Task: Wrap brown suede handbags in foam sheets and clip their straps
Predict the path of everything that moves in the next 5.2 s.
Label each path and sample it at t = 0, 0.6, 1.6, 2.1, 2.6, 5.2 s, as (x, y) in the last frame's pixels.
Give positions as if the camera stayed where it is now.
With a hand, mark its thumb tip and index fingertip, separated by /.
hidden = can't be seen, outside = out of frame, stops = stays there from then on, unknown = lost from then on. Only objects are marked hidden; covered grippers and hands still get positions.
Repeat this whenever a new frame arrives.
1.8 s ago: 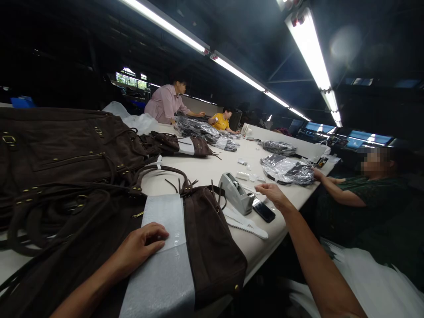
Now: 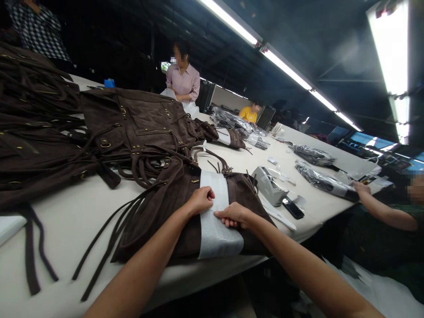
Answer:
brown suede handbag with foam band: (195, 216) (205, 207) (205, 208) (206, 215) (202, 217) (250, 186)
piece of clear tape: hidden hidden (288, 197) (221, 203) (209, 204) hidden
left hand: (209, 204)/(213, 200) (216, 201)/(214, 199) (219, 202)/(216, 200) (212, 203)/(214, 199) (208, 200)/(210, 195) unknown
right hand: (212, 218)/(224, 222) (284, 182)/(286, 187) (288, 201)/(288, 205) (225, 199)/(225, 204) (209, 205)/(214, 205) (270, 185)/(266, 169)

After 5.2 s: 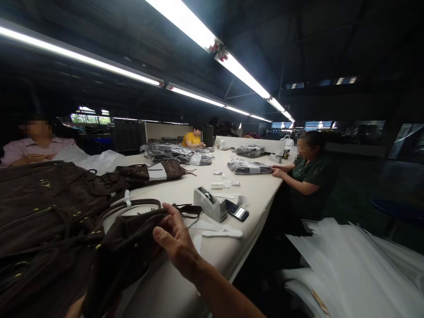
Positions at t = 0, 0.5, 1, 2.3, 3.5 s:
brown suede handbag with foam band: (126, 252) (81, 233) (29, 211) (104, 296) outside
right hand: (153, 234)/(162, 209) (144, 267)/(160, 239) (145, 242)/(128, 234) (195, 246)/(198, 248) (145, 247)/(148, 230)

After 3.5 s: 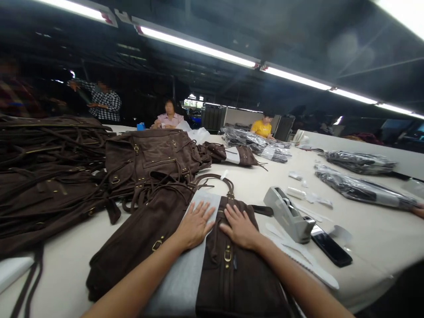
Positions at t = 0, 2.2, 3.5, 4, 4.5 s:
brown suede handbag with foam band: (189, 256) (206, 251) (194, 238) (200, 209) (207, 201)
left hand: (215, 223)/(216, 209) (101, 264)/(97, 285) (122, 270)/(124, 266) (70, 248)/(96, 208) (139, 179)/(127, 156)

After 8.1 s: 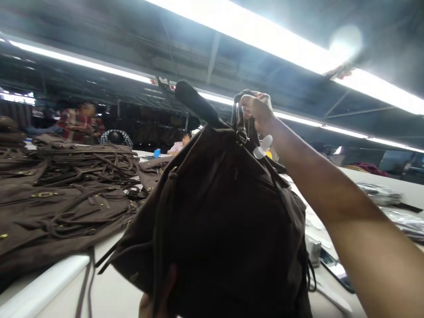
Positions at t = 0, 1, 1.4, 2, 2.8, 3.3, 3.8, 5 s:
brown suede handbag: (219, 230) hidden hidden (196, 250) (218, 247) (218, 253) (218, 274) (219, 249)
right hand: (239, 103)/(241, 102) outside/(276, 315) (268, 269)/(263, 263) (281, 268)/(279, 264) (264, 228)/(269, 247) (270, 238)/(268, 229) (284, 261)/(284, 256) (289, 258)/(290, 258)

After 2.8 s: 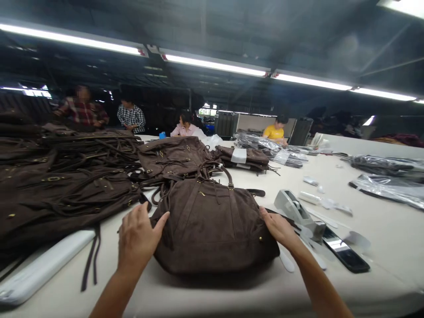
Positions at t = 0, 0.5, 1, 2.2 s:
brown suede handbag: (212, 225) (210, 232) (209, 249) (212, 227)
left hand: (166, 217)/(153, 213) (148, 217)/(150, 221) (144, 235)/(145, 230) (147, 221)/(146, 216)
right hand: (258, 210)/(263, 228) (262, 220)/(264, 210) (277, 243)/(279, 236) (281, 241)/(283, 240)

